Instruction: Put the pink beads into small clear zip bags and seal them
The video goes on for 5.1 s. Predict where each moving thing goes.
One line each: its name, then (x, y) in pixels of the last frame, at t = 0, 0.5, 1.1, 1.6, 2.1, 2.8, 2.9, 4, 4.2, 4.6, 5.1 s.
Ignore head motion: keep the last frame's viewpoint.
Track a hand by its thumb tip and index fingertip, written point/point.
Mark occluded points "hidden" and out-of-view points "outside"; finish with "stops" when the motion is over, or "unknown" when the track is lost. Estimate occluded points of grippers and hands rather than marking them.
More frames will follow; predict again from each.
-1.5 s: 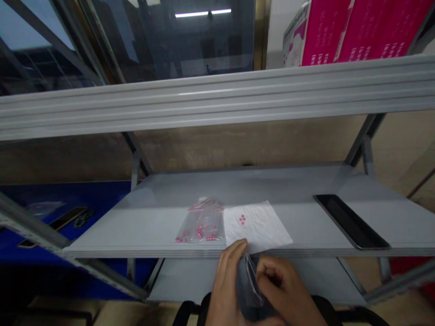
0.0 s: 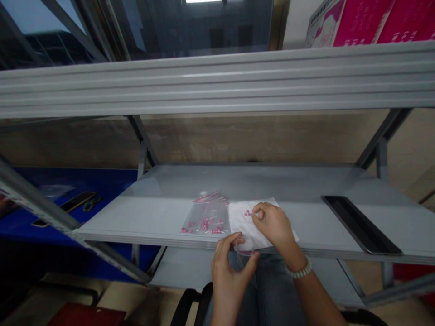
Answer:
small clear zip bag: (245, 254) (244, 254) (244, 254) (243, 252) (245, 252) (253, 270) (255, 269) (252, 261) (245, 267) (244, 270) (245, 271)
small cluster of pink beads: (247, 214) (247, 214) (248, 216) hidden hidden (254, 285) (254, 284) (250, 274) (250, 278) (248, 287) (249, 289)
left hand: (250, 252)/(241, 236) (248, 251)/(241, 235) (248, 250)/(241, 235) (248, 249)/(242, 235) (250, 253)/(240, 233) (249, 253)/(253, 266) (250, 253)/(255, 267) (239, 250)/(238, 252) (249, 257)/(249, 256) (251, 254)/(251, 264) (248, 254)/(248, 262)
right hand: (256, 216)/(252, 218) (251, 222)/(247, 227) (251, 219)/(248, 221) (249, 214)/(244, 216) (252, 252)/(251, 255) (259, 258)/(260, 261) (257, 257)/(258, 263) (259, 248)/(262, 253) (256, 252)/(259, 259) (254, 255)/(256, 264) (255, 256)/(259, 263)

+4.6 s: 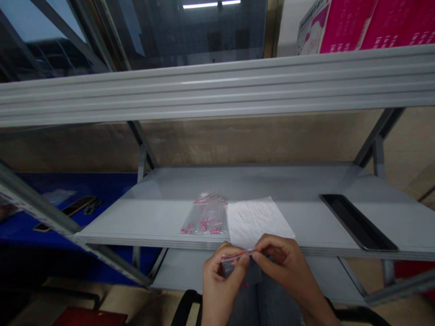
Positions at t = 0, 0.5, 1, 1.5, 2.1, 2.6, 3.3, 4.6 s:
small clear zip bag: (242, 269) (243, 270) (243, 269) (243, 266) (210, 252) (205, 219) (220, 214) hidden
small cluster of pink beads: (246, 285) (246, 287) hidden hidden (209, 268) (215, 234) hidden hidden
stack of zip bags with pink beads: (205, 216) (205, 216) (205, 216) (205, 216) (205, 216) (205, 216) (222, 215) (214, 209)
left hand: (248, 253)/(249, 263) (245, 253)/(246, 262) (246, 257)/(248, 262) (243, 256)/(244, 262) (197, 236)/(198, 249) (184, 209)/(176, 201) (217, 206)/(213, 197) (209, 273)/(207, 267)
right hand: (251, 254)/(254, 262) (253, 255)/(257, 262) (251, 253)/(253, 263) (254, 253)/(259, 264) (217, 234)/(216, 241) (208, 191)/(210, 193) (224, 196)/(224, 190) (345, 287)/(339, 282)

